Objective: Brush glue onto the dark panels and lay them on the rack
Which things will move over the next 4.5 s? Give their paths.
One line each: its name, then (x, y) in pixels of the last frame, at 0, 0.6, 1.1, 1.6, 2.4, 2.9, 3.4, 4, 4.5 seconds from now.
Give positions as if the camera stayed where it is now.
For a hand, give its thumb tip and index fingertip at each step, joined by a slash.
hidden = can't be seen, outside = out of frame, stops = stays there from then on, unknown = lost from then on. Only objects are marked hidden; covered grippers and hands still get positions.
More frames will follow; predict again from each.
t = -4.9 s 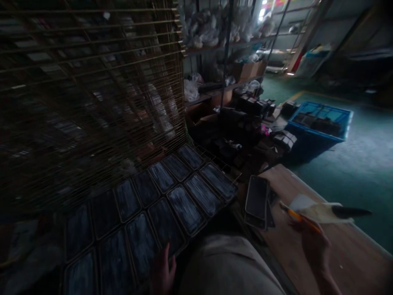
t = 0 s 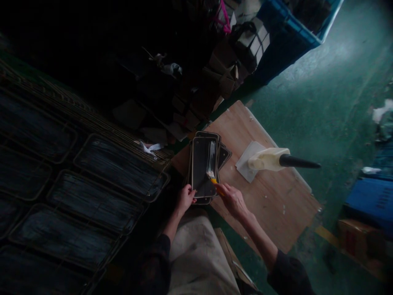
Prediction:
yellow-handled glue brush: (215, 183) (213, 150) (209, 187) (201, 155) (218, 175) (214, 151) (208, 147) (216, 193) (208, 172)
dark rectangular panel: (204, 167) (199, 165) (195, 165) (195, 166) (200, 166) stops
right hand: (217, 191)/(214, 187) (216, 156)/(211, 152) (210, 189)/(207, 188) (204, 161)/(199, 157) (222, 182)/(218, 178) (217, 162)/(213, 158) (213, 154)/(207, 150) (218, 203)/(214, 198) (211, 183)/(208, 178)

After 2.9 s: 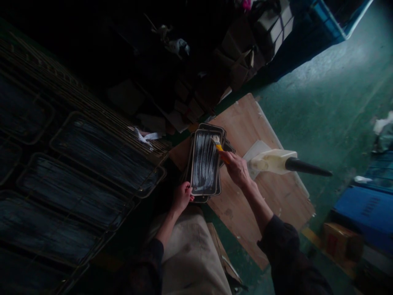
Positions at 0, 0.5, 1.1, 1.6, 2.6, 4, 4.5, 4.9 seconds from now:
yellow-handled glue brush: (219, 147) (214, 142) (216, 194) (211, 170) (209, 158) hidden hidden (222, 178)
dark rectangular panel: (205, 162) (205, 163) (206, 161) (206, 161) (206, 163) (119, 113) outside outside
left hand: (192, 188)/(192, 188) (193, 188)/(192, 188) (194, 187)/(192, 188) (194, 188)/(193, 189) (192, 189)/(193, 188) outside outside unknown
right hand: (222, 160)/(218, 155) (218, 151)/(212, 145) (219, 205)/(214, 199) (213, 183)/(209, 177) (211, 168)/(207, 164) unknown

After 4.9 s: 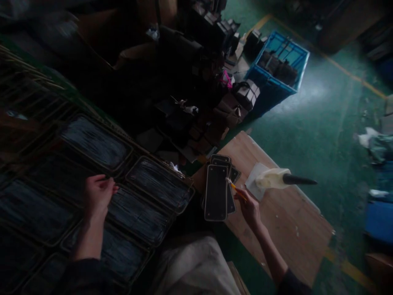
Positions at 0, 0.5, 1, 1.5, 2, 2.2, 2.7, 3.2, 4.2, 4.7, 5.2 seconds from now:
yellow-handled glue brush: (235, 189) (228, 179) (224, 222) (225, 173) (221, 208) (220, 177) (214, 205) (225, 208) (231, 211) (225, 209) (225, 174)
right hand: (237, 195)/(235, 189) (230, 186)/(227, 182) (227, 228)/(222, 226) (229, 178)/(225, 174) (226, 210)/(222, 209) (223, 182)/(219, 180) (219, 212)/(214, 211) (231, 212)/(227, 210) (235, 214)/(230, 212) (229, 212)/(225, 211) (229, 179)/(225, 176)

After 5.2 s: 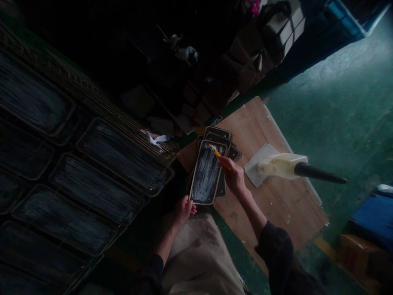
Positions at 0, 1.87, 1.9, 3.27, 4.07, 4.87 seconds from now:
yellow-handled glue brush: (219, 156) (264, 200) (262, 200) (247, 203) (290, 184) (280, 187)
dark rectangular panel: (207, 172) (207, 203) (200, 202) (123, 155) (114, 153) (114, 153)
dark rectangular panel: hidden (208, 156) (208, 156) (208, 156) (208, 156) (232, 174)
left hand: (195, 200)/(192, 203) (169, 255)/(176, 229) (158, 261)/(167, 234) (134, 200)/(134, 193) (184, 212)/(178, 206) (195, 190)/(190, 187)
right hand: (223, 165)/(219, 159) (273, 215)/(272, 202) (272, 215)/(271, 201) (254, 212)/(252, 201) (292, 185)/(285, 181) (281, 187)/(277, 183)

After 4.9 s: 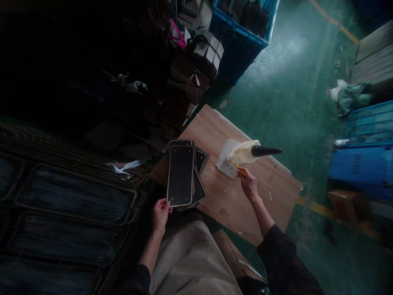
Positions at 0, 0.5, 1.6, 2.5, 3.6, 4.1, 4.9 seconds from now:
yellow-handled glue brush: (241, 171) (244, 170) (188, 162) (184, 157) (172, 161) (179, 208) (190, 175)
dark rectangular panel: (181, 175) (183, 175) (169, 180) (165, 181) (160, 182) (160, 181) (165, 180)
left hand: (171, 200)/(168, 200) (173, 202)/(172, 201) (177, 205)/(175, 205) stops
right hand: (240, 171)/(238, 169) (250, 168)/(248, 170) (192, 171)/(189, 167) (188, 164)/(184, 160) (175, 168)/(173, 165) (184, 214)/(180, 211) (194, 181)/(191, 177)

